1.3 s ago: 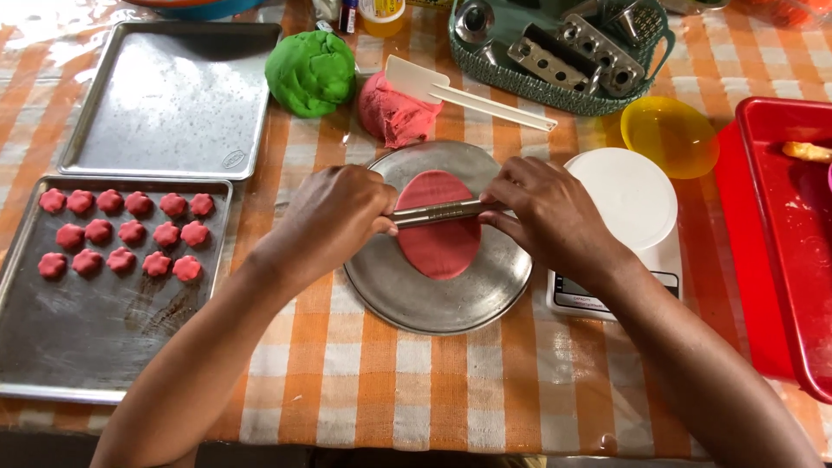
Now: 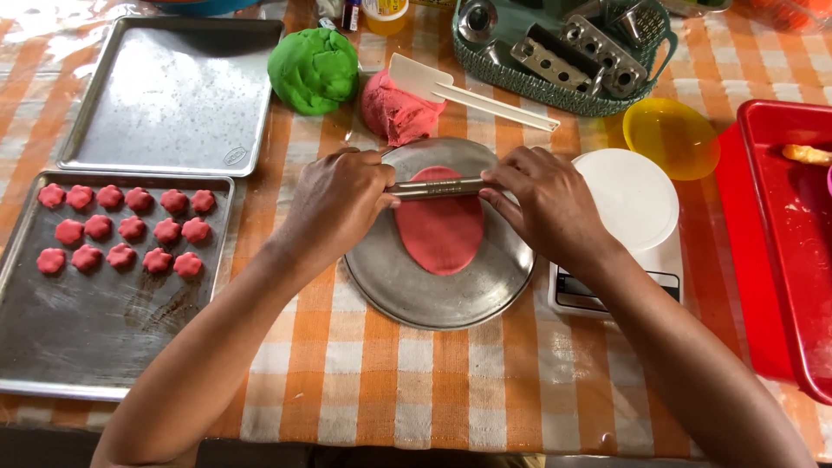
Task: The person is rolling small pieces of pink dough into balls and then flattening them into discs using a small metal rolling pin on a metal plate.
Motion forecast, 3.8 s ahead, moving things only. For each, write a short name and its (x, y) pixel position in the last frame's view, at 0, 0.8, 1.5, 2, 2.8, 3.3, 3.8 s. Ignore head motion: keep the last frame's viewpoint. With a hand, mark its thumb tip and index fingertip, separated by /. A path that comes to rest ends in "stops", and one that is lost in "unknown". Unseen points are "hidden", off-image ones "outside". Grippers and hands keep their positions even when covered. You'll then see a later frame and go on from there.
metal rolling pin: (438, 189) (440, 174) (441, 165) (445, 151) (510, 133) (513, 141) (550, 133)
left hand: (392, 199)/(381, 198) (389, 182)/(384, 179) (391, 180)/(387, 163) (379, 163)/(391, 140) (409, 295)/(401, 159) (405, 295)/(401, 170) (407, 296)/(398, 173)
right hand: (483, 190)/(490, 183) (490, 175)/(489, 171) (507, 175)/(488, 147) (521, 162)/(503, 139) (516, 166)/(502, 163) (517, 172)/(495, 183) (551, 150)/(532, 143)

